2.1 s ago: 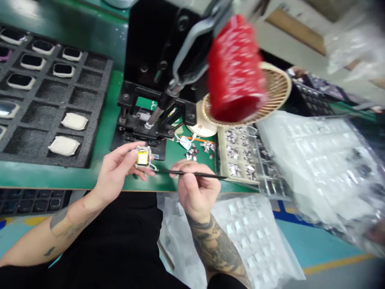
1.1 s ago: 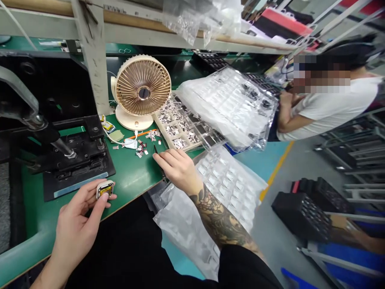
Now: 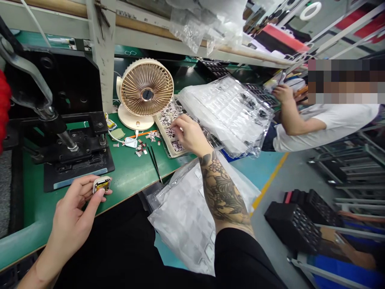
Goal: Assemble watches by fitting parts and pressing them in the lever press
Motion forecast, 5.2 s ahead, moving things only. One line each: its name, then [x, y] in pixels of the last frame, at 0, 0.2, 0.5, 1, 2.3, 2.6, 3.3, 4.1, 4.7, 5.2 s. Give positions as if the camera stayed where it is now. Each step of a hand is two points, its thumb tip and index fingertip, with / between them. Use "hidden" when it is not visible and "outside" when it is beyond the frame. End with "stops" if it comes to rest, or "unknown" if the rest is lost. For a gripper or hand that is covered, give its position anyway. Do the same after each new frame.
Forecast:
press lever with red grip: [2, 108] [2, 108] [2, 108] [2, 108] [2, 108] [2, 108] [2, 108] [2, 108] [51, 91] hidden
cream watch case with yellow battery: [102, 185] [95, 193] [96, 187] [94, 188] hidden [83, 187] [84, 183] [87, 184] [72, 178] [47, 201]
cream watch back cover: hidden hidden hidden hidden hidden [202, 186] [82, 184] [86, 182] [72, 176] [47, 199]
left hand: [104, 190]/[98, 180] [105, 191]/[102, 186] [103, 188]/[102, 185] [95, 189]/[99, 171] unknown
right hand: [174, 127]/[172, 131] [169, 132]/[171, 134] [115, 181]/[116, 184] [101, 185]/[103, 177] [202, 195]/[201, 187] [202, 193]/[196, 178] [87, 192]/[78, 187] [90, 182]/[88, 179] [19, 141]/[40, 58] [83, 175]/[55, 169]

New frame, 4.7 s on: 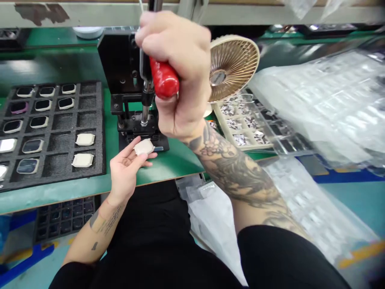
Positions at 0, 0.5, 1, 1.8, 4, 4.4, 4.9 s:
black tweezers: [208, 153] [208, 153] [208, 153] [208, 153] [247, 156] [187, 155] [183, 149]
press lever with red grip: [162, 68] hidden hidden hidden [193, 59] stops
cream watch case with yellow battery: [144, 148] [130, 159] [136, 146] hidden hidden hidden hidden
cream watch case with yellow battery: [66, 103] [66, 103] [66, 103] [66, 103] [120, 147] [155, 154] [156, 157]
closed cream watch case: hidden [141, 130] [154, 143] [151, 157] [91, 119] stops
cream watch back cover: [144, 146] [130, 158] [136, 146] hidden hidden hidden hidden
left hand: [149, 151]/[141, 138] [138, 164]/[132, 150] [138, 151]/[136, 138] [142, 152]/[148, 133] [130, 150]/[129, 128] [160, 156]/[156, 145] [160, 158]/[156, 146]
right hand: [135, 107]/[154, 43] [156, 145]/[142, 135] [158, 148]/[147, 133] [158, 163]/[142, 148] [214, 150]/[211, 141] [172, 155]/[168, 153] [172, 150]/[171, 147]

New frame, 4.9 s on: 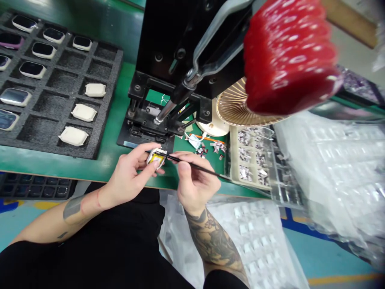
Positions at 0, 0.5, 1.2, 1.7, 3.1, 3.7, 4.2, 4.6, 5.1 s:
black tweezers: [192, 165] [206, 169] [197, 166] outside [181, 157] stops
cream watch case with yellow battery: [156, 159] [153, 156] [154, 153] [148, 154] [154, 161] [161, 167] [157, 168] [158, 170] [157, 165]
left hand: [161, 164]/[161, 147] [158, 159]/[158, 142] [153, 150]/[158, 141] [157, 156]/[154, 142] [165, 168]/[158, 152] [165, 173]/[167, 169] [162, 170]/[160, 171] [163, 175]/[162, 173] unknown
right hand: [179, 160]/[178, 157] [195, 167]/[196, 162] [188, 163]/[187, 160] outside/[357, 203] [250, 172]/[245, 172] [199, 167]/[200, 166] [156, 177]/[160, 162] [164, 183]/[172, 167] [221, 287]/[221, 277]

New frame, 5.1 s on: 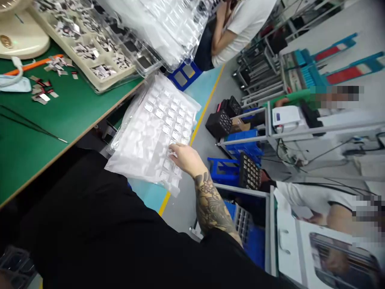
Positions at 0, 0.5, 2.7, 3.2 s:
cream watch back cover: hidden [158, 123] outside outside
right hand: [172, 156]/[169, 151] [159, 123]/[156, 118] unknown

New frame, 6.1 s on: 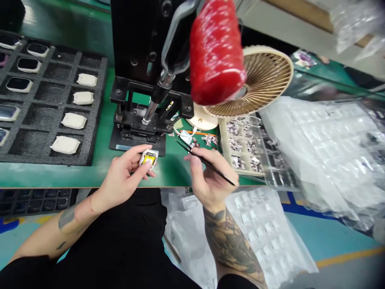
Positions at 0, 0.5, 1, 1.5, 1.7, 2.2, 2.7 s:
black tweezers: [206, 163] [185, 172] [179, 157] [190, 164] [192, 166] [352, 183] [177, 167]
cream watch case with yellow battery: [149, 159] [148, 160] [147, 163] [141, 155] [144, 153] [147, 167] [144, 167]
left hand: [152, 165]/[152, 149] [152, 165]/[152, 149] [151, 167]/[154, 150] [146, 158]/[145, 141] [139, 151]/[144, 140] [149, 165]/[150, 158] [140, 167]/[145, 167]
right hand: [192, 159]/[189, 152] [170, 169]/[167, 164] [173, 159]/[170, 155] [182, 163]/[183, 156] [184, 169]/[182, 165] [330, 164]/[330, 161] [184, 167]/[170, 156]

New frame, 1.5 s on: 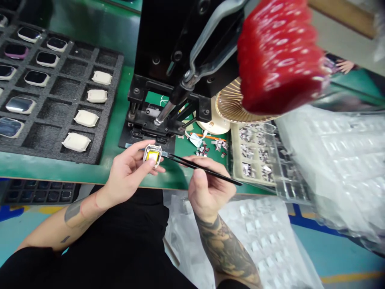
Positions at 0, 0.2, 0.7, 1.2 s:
black tweezers: [203, 169] [206, 172] outside [187, 171]
cream watch case with yellow battery: [152, 156] [155, 154] [157, 168] [153, 168]
left hand: [158, 160]/[157, 142] [151, 152]/[155, 141] [160, 166]/[160, 159] [149, 168]/[153, 168]
right hand: [195, 168]/[197, 161] [197, 174]/[195, 170] [362, 182]/[362, 178] [194, 171]/[180, 159]

